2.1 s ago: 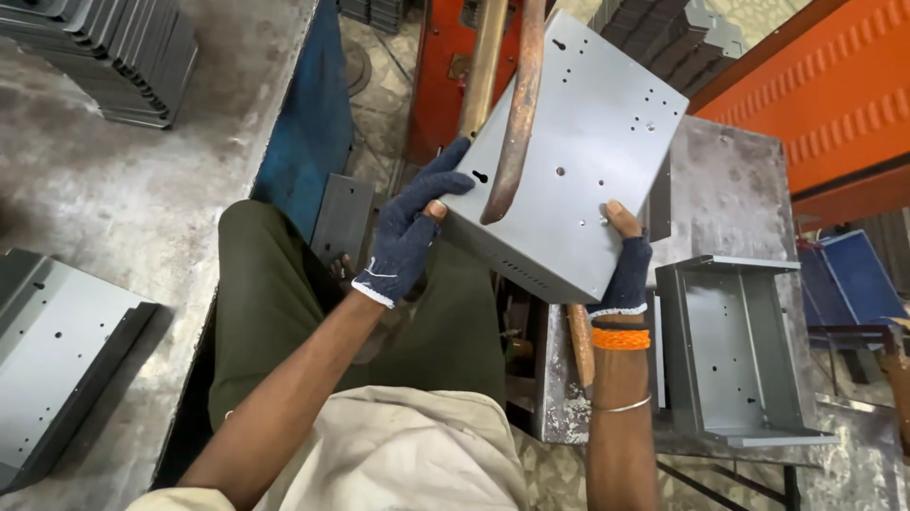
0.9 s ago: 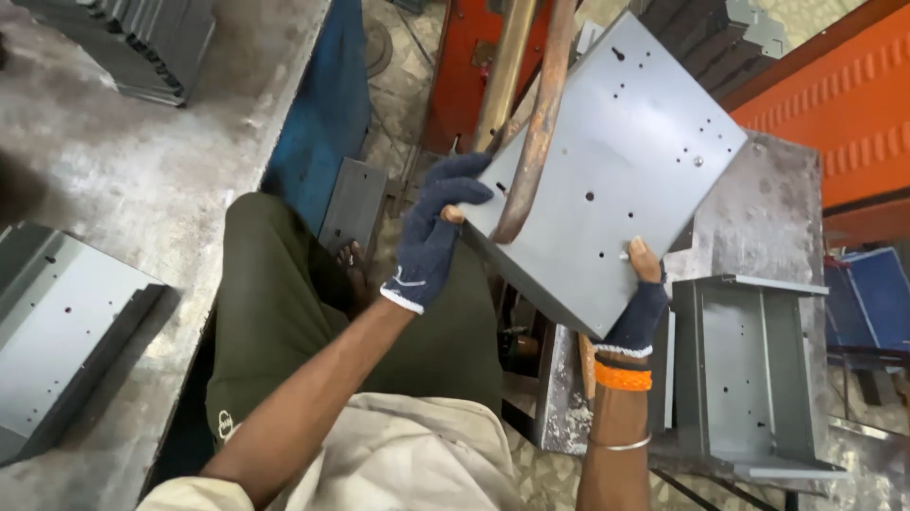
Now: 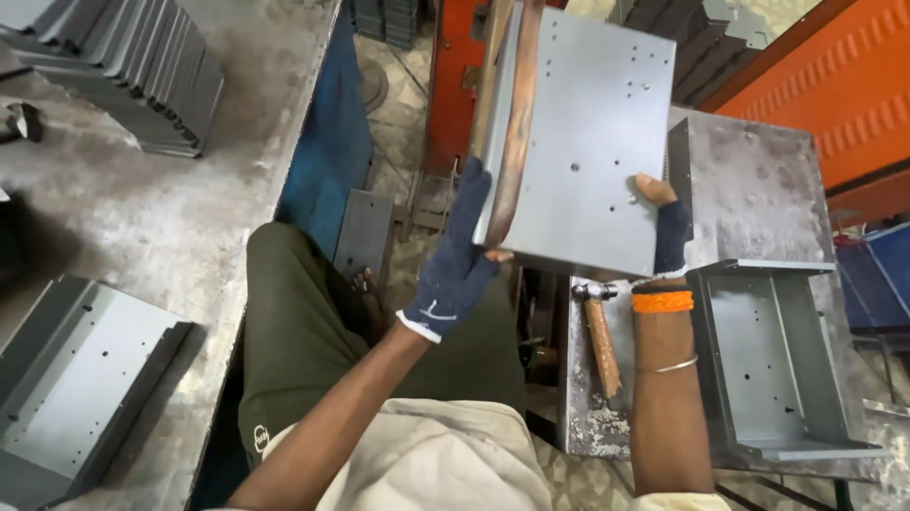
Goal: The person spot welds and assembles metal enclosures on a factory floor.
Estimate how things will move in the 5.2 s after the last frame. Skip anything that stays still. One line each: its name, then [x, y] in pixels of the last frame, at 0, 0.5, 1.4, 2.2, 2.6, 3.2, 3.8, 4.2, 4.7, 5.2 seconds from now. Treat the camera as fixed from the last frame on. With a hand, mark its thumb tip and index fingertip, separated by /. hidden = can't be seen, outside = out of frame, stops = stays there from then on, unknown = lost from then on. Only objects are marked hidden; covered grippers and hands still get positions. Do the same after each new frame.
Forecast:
grey metal enclosure with vented ends: [580, 145] [561, 140] [493, 117] [539, 221] [597, 193] [599, 189] [602, 193] [586, 175] [586, 234] [508, 294]
left hand: [511, 249]/[483, 176] [462, 234]/[423, 163] [388, 195]/[377, 158] [490, 219]/[479, 152] [490, 239]/[472, 162] [485, 242]/[476, 164] [480, 232]/[479, 177] [459, 190]/[471, 151] [404, 201]/[437, 177] [401, 235]/[410, 246]
right hand: [645, 181]/[625, 174] [616, 178]/[593, 168] [570, 172]/[557, 165] [536, 176]/[550, 193] [545, 153]/[566, 184] [539, 154]/[563, 186] [549, 176]/[562, 186] [533, 153]/[549, 164] [537, 200]/[558, 227] [617, 291]/[575, 274]

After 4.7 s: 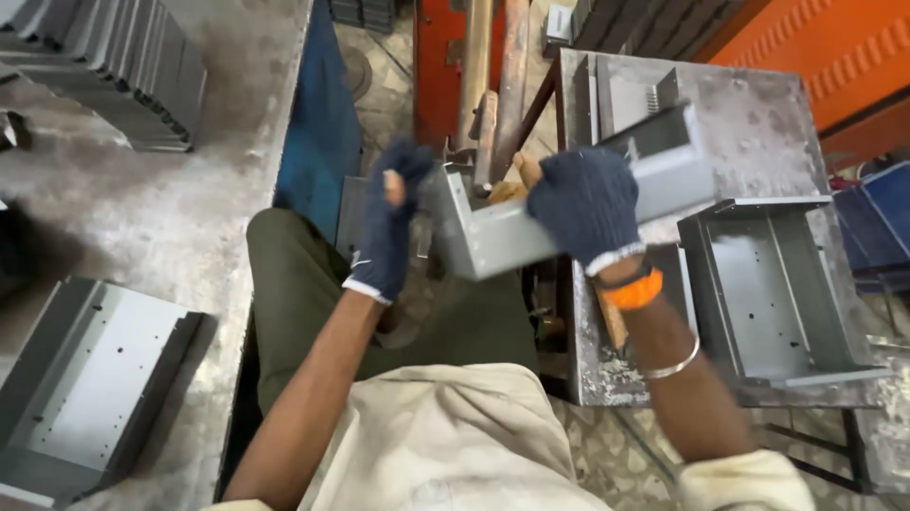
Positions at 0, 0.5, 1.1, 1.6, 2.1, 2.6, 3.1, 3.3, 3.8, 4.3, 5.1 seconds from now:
grey metal enclosure with vented ends: [572, 196] [502, 257] [375, 142] [381, 143] [384, 133] [396, 128] [404, 134] [383, 144] [393, 268] [802, 283] [751, 261]
left hand: [393, 177]/[424, 154] [394, 215]/[404, 226] [467, 156]/[444, 154] [467, 161]/[448, 153] [474, 153]/[453, 146] [487, 141]/[467, 132] [484, 156]/[464, 149] [479, 162]/[455, 161] [524, 268]/[492, 286] [712, 412]/[706, 395] [451, 240]/[451, 242]
right hand: [522, 167]/[544, 192] [605, 248]/[564, 237] [484, 223]/[507, 157] [480, 218]/[505, 169] [490, 211]/[508, 166] [513, 177]/[515, 148] [514, 190]/[518, 163] [514, 202]/[520, 160] [603, 279]/[558, 231] [862, 346]/[859, 354] [484, 256]/[486, 252]

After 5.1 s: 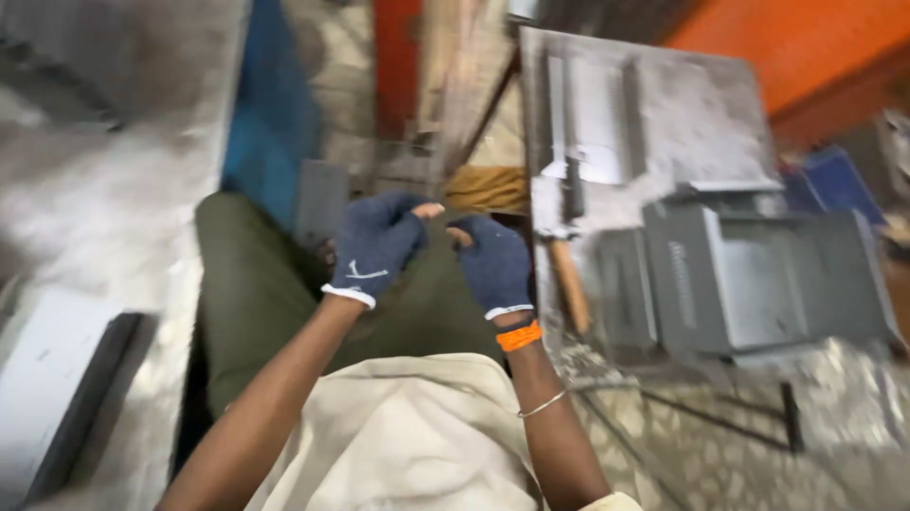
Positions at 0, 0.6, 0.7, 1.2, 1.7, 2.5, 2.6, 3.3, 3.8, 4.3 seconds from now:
grey bent metal enclosure body: [60, 383] outside [55, 294] [170, 123] [199, 95] outside outside outside outside outside
small stack of vented metal panels: hidden hidden hidden hidden hidden outside outside outside outside [2, 1]
left hand: [426, 211]/[426, 215] [121, 347]/[112, 353] [164, 274]/[143, 272] [106, 63]/[79, 55] [16, 17]/outside outside outside outside outside/[6, 50] [22, 49]/[67, 61]
right hand: [459, 228]/[462, 225] [287, 259]/[280, 240] [219, 269]/[169, 205] [295, 203]/[314, 158] [294, 198]/[337, 170] [150, 89]/[206, 65] [155, 88]/[212, 67] [118, 16]/[159, 4] [157, 20]/[175, 7] [172, 49]/[187, 30]

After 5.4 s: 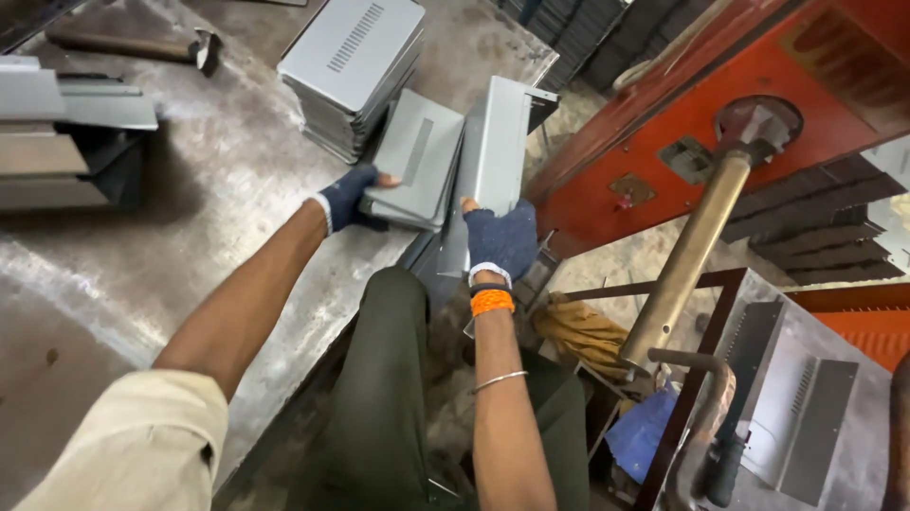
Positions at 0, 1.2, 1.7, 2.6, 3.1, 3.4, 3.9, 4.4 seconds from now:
grey bent metal enclosure body: [492, 163] [497, 132] [517, 182] [535, 313] outside outside outside outside
vented metal end panel: [418, 150] [415, 141] [410, 144] [367, 275] [484, 384] [526, 397] [549, 424] [583, 474]
left hand: [395, 175]/[401, 182] [390, 161]/[384, 165] [398, 162]/[366, 152] [395, 286]/[427, 296] [502, 382]/[521, 405] [539, 413]/[565, 421] [534, 422]/[553, 457] [579, 459]/[589, 469]
right hand: [468, 199]/[509, 209] [453, 150]/[484, 170] [471, 207]/[506, 225] [488, 360]/[544, 366] outside outside outside outside

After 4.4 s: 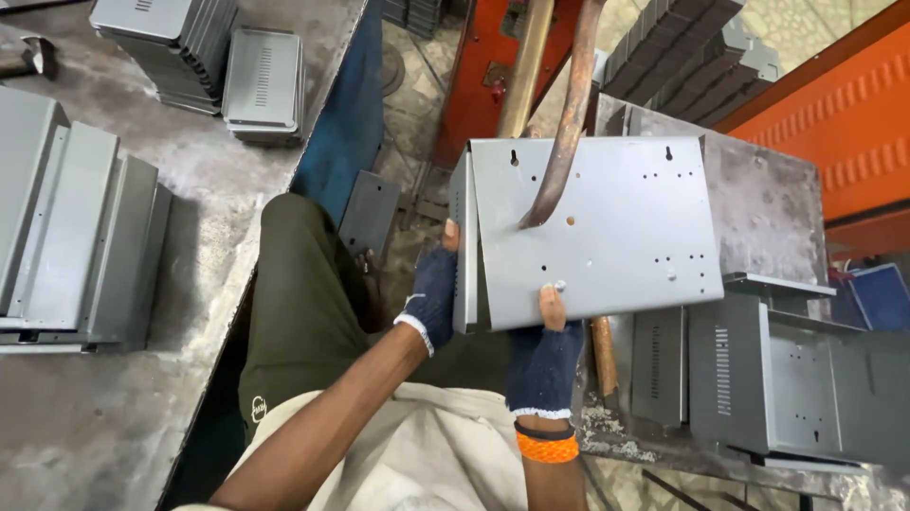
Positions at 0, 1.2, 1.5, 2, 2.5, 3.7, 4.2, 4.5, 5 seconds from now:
grey bent metal enclosure body: [594, 230] [620, 155] [616, 145] [614, 145] [572, 178] [613, 170] [616, 175] [622, 179] [628, 155]
vented metal end panel: [464, 241] [495, 179] [494, 162] [488, 165] [501, 270] [545, 268] [547, 274] [552, 277] [569, 257]
left hand: [447, 221]/[475, 244] [522, 260]/[484, 144] [520, 253]/[482, 134] [516, 252]/[468, 141] [446, 199]/[452, 155] [492, 192]/[514, 175] [489, 194]/[511, 177] [489, 197]/[510, 187] [508, 195]/[526, 168]
right hand: [551, 294]/[543, 282] [581, 215]/[572, 201] [581, 207]/[574, 191] [574, 210]/[564, 199] [606, 247]/[594, 218] [653, 242]/[641, 229] [652, 245]/[641, 232] [655, 250]/[643, 234] [672, 219]/[655, 193]

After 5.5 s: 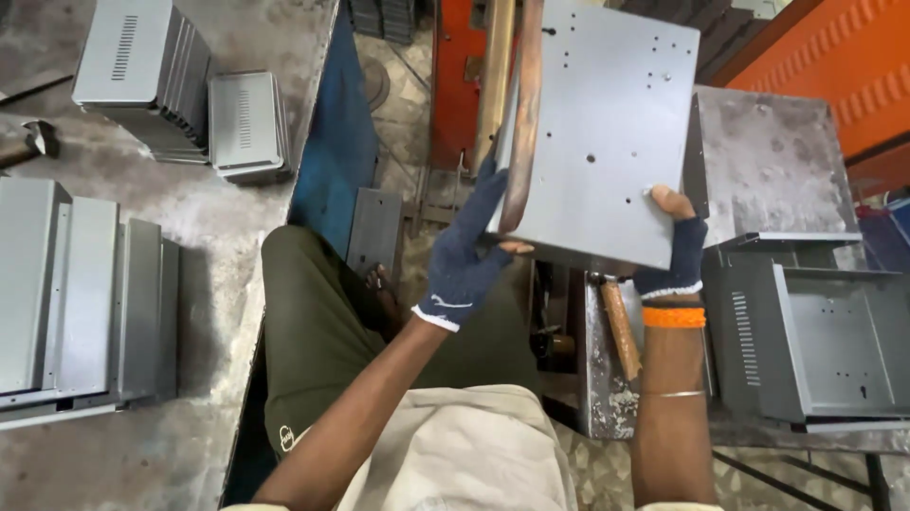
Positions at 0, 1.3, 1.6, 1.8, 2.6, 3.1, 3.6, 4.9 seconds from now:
grey bent metal enclosure body: [594, 139] [474, 120] [539, 138] [521, 195] [592, 208] [591, 208] [589, 205] [572, 192]
vented metal end panel: [576, 258] [437, 233] [505, 245] [466, 252] [469, 217] [467, 217] [468, 216] [455, 209]
left hand: [525, 246]/[498, 171] [381, 207]/[365, 155] [453, 210]/[409, 154] [465, 212]/[409, 178] [479, 231]/[480, 158] [474, 236]/[479, 161] [476, 234]/[480, 160] [448, 175]/[474, 131]
right hand: [660, 189]/[641, 174] [536, 179]/[528, 152] [595, 208]/[579, 191] [573, 243]/[587, 231] [544, 162]/[564, 192] [543, 165]/[566, 193] [545, 161]/[569, 193] [528, 151]/[548, 174]

